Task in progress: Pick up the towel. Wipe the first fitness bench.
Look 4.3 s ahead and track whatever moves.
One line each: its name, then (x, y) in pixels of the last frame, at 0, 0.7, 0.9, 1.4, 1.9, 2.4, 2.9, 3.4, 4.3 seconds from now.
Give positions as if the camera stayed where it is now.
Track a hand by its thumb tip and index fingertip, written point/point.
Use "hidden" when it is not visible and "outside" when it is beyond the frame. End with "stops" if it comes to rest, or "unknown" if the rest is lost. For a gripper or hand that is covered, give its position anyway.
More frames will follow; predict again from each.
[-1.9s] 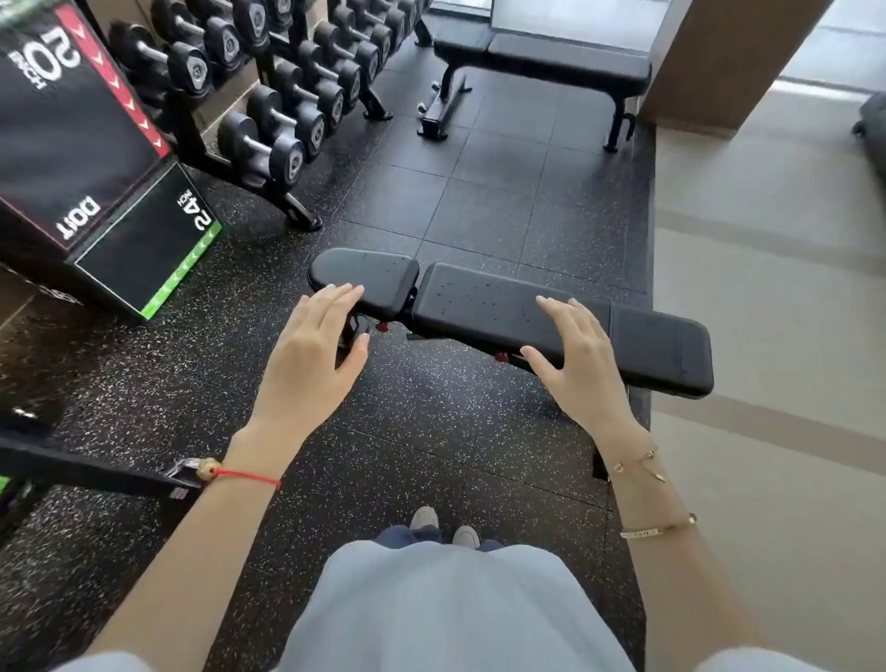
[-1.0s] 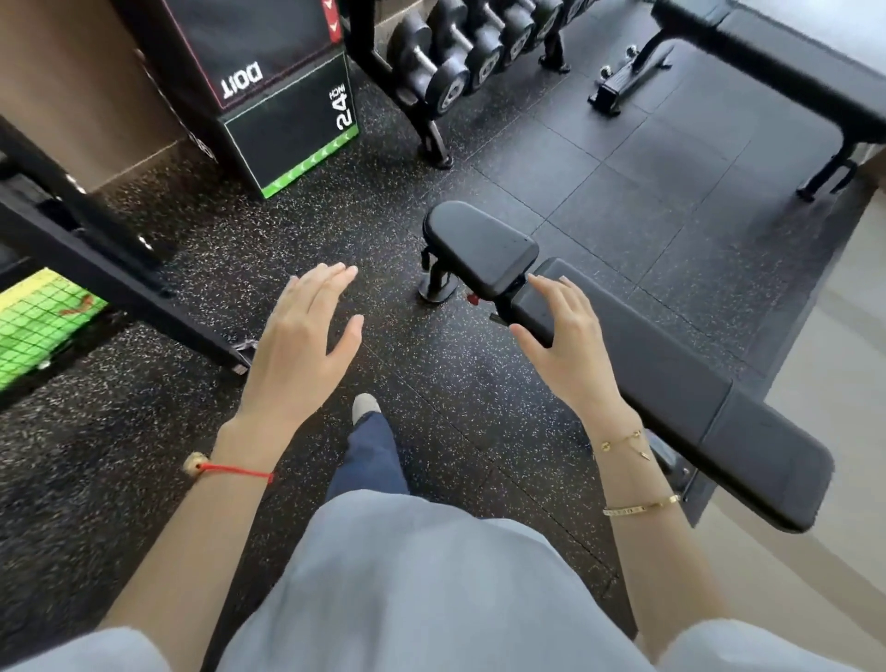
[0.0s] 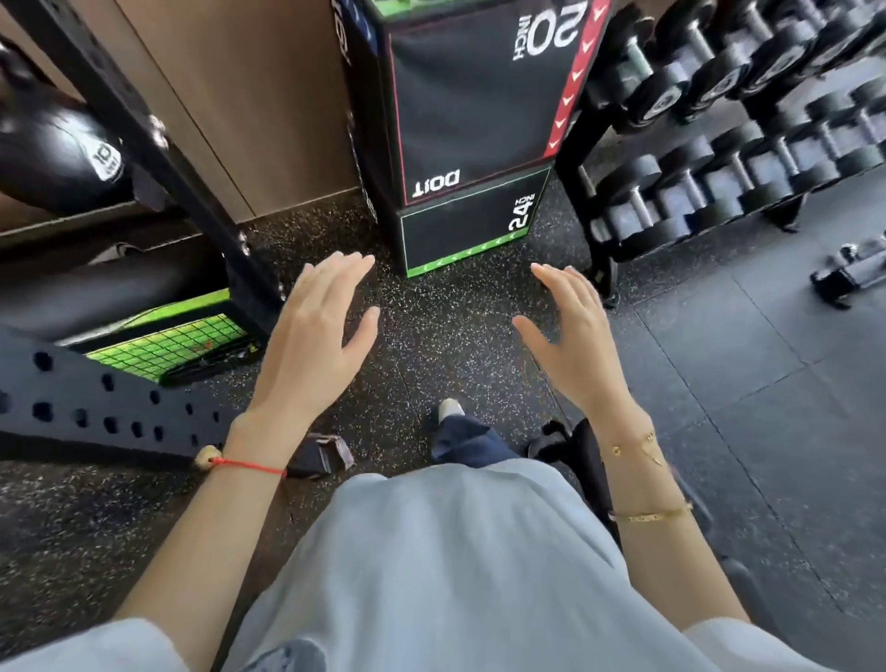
white folded towel: hidden outside outside outside outside outside outside (501, 77) (575, 409)
left hand: (371, 306)/(365, 256) (380, 60)/(370, 31) (377, 1)/outside outside outside outside outside (457, 29)/(473, 25) (574, 313)/(597, 316)
right hand: (521, 315)/(537, 268) (493, 68)/(497, 35) (477, 1)/outside outside outside outside outside (526, 67)/(541, 65) (611, 420)/(630, 421)

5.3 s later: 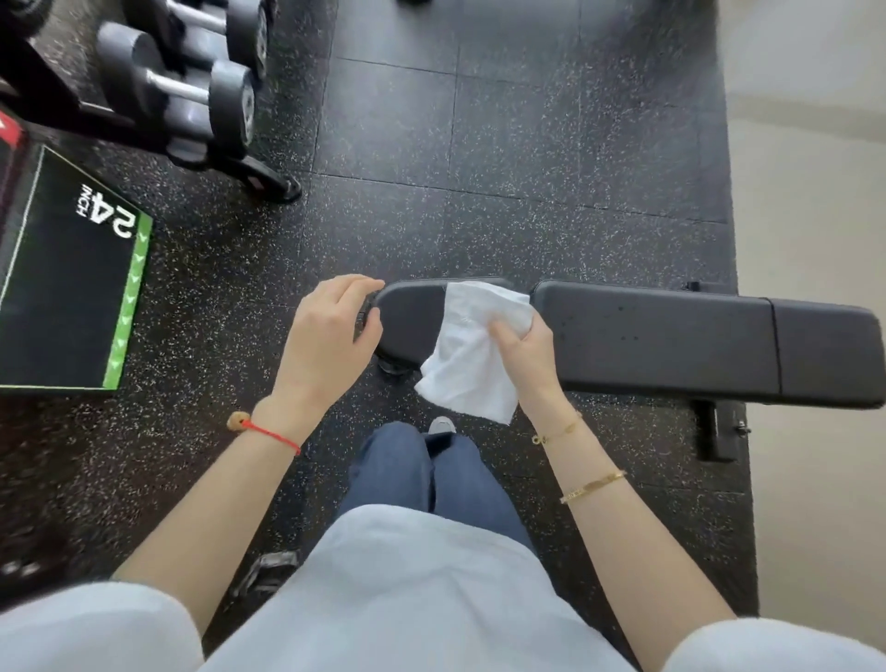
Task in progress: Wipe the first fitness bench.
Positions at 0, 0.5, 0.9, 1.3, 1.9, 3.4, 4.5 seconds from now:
white folded towel: (475, 349) (476, 335) (479, 336) (475, 335) (480, 321) (400, 329) (459, 321)
left hand: (370, 313)/(376, 286) (405, 321)/(409, 304) (413, 327)/(416, 311) (402, 318)/(404, 305) (397, 317)/(401, 302) (355, 341)/(358, 320) (405, 324)/(406, 306)
right hand: (494, 322)/(498, 307) (486, 321)/(486, 310) (490, 319)/(509, 289) (465, 334)/(471, 305) (467, 315)/(476, 288) (381, 330)/(379, 303) (442, 318)/(444, 293)

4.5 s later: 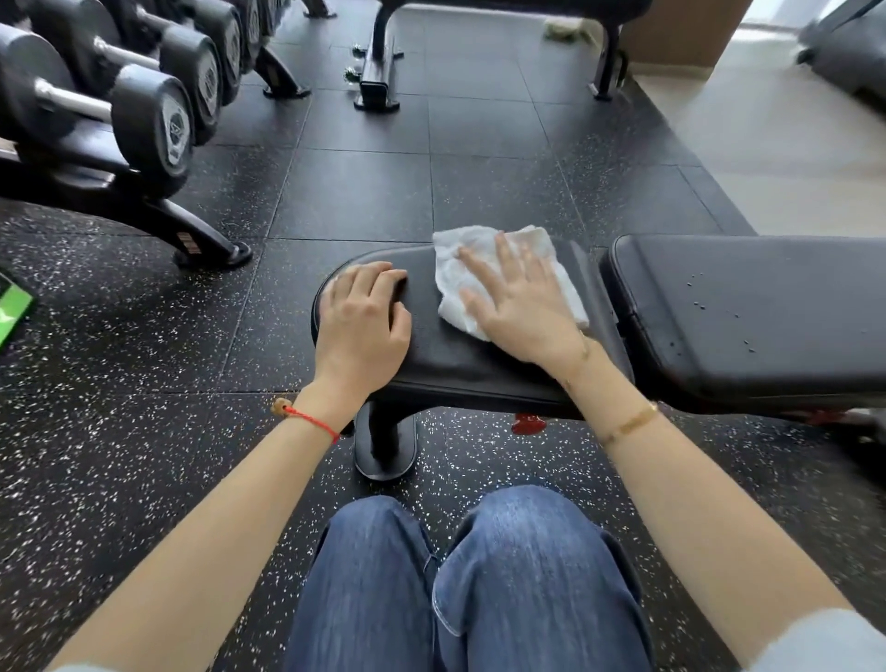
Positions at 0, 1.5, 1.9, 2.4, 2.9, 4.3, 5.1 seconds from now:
white folded towel: (505, 283) (531, 269) (563, 299) (538, 329) (460, 326) (556, 294) (677, 317)
left hand: (397, 305)/(397, 276) (396, 305)/(396, 275) (395, 304)/(396, 274) (395, 305)/(396, 276) (313, 301)/(319, 269) (484, 313)/(485, 287) (594, 308)/(583, 273)
right hand: (469, 288)/(465, 246) (505, 266)/(504, 229) (547, 301)/(550, 260) (518, 328)/(503, 281) (436, 333)/(414, 287) (535, 294)/(527, 256) (654, 324)/(639, 280)

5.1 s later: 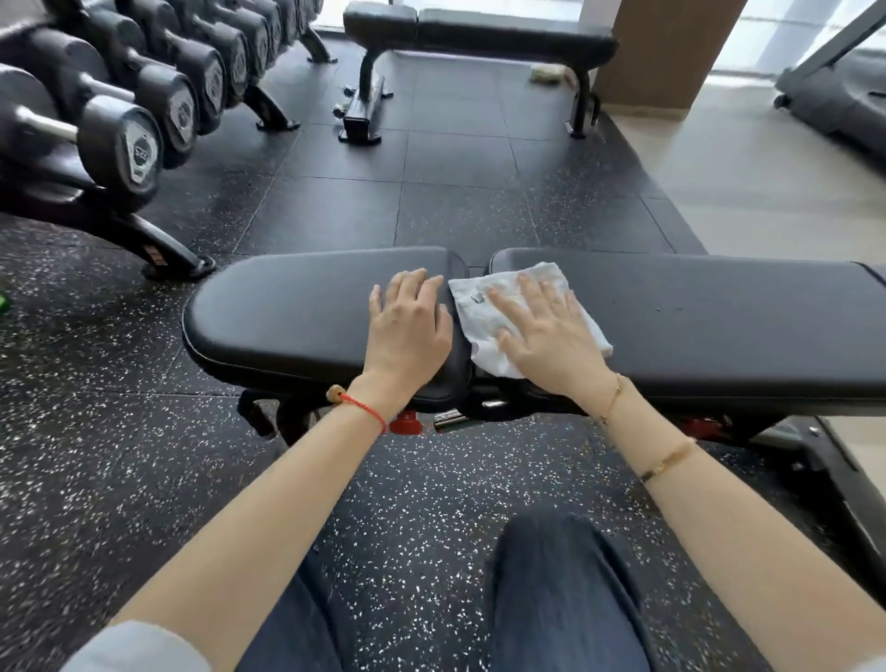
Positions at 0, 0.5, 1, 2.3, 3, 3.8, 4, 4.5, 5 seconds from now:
white folded towel: (526, 319) (549, 311) (549, 281) (572, 314) (604, 297) (562, 351) (626, 332) (616, 329) (630, 303)
left hand: (438, 306)/(436, 275) (444, 311)/(437, 280) (446, 311)/(439, 280) (445, 311)/(438, 280) (445, 311)/(437, 281) (446, 312)/(438, 280) (446, 312)/(438, 281) (474, 308)/(473, 290) (564, 325)/(555, 299)
right hand: (503, 324)/(494, 284) (528, 319)/(515, 279) (522, 319)/(512, 276) (546, 310)/(529, 275) (575, 287)/(569, 255) (525, 349)/(509, 310) (599, 322)/(584, 287) (590, 325)/(573, 290) (602, 298)/(586, 266)

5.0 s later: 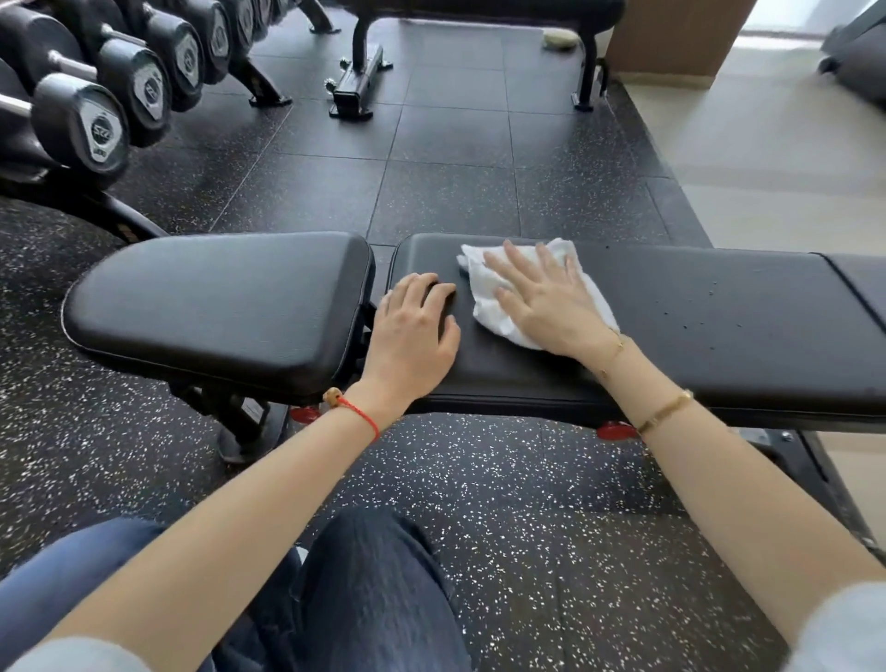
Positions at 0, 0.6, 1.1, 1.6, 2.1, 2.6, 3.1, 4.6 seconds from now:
white folded towel: (534, 294) (548, 334) (548, 316) (607, 309) (631, 317) (695, 337) (684, 330) (692, 315)
left hand: (448, 317)/(445, 287) (446, 317)/(445, 286) (445, 322)/(444, 293) (445, 323)/(445, 294) (446, 322)/(451, 292) (555, 317)/(553, 287) (556, 323)/(554, 295) (555, 324)/(553, 297)
right hand: (502, 288)/(491, 252) (513, 324)/(504, 282) (513, 295)/(523, 260) (578, 297)/(570, 263) (605, 312)/(585, 275) (670, 338)/(644, 298) (656, 331)/(633, 291) (666, 305)/(656, 268)

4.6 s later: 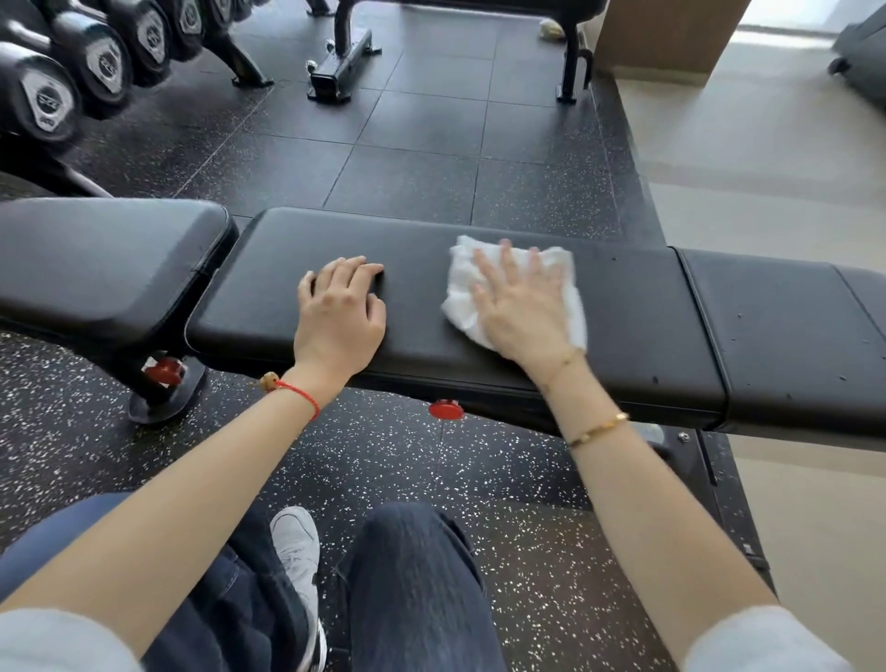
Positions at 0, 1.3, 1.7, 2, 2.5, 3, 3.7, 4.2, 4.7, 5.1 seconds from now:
white folded towel: (514, 296) (489, 306) (615, 332) (638, 328) (551, 323) (502, 318) (568, 313) (620, 338) (502, 287) (523, 264)
right hand: (483, 285)/(485, 248) (456, 300)/(447, 261) (582, 317)/(583, 278) (608, 309)/(605, 274) (521, 314)/(512, 275) (471, 311)/(459, 272) (545, 303)/(534, 266) (590, 328)/(581, 287) (470, 278)/(462, 246) (492, 251)/(488, 223)

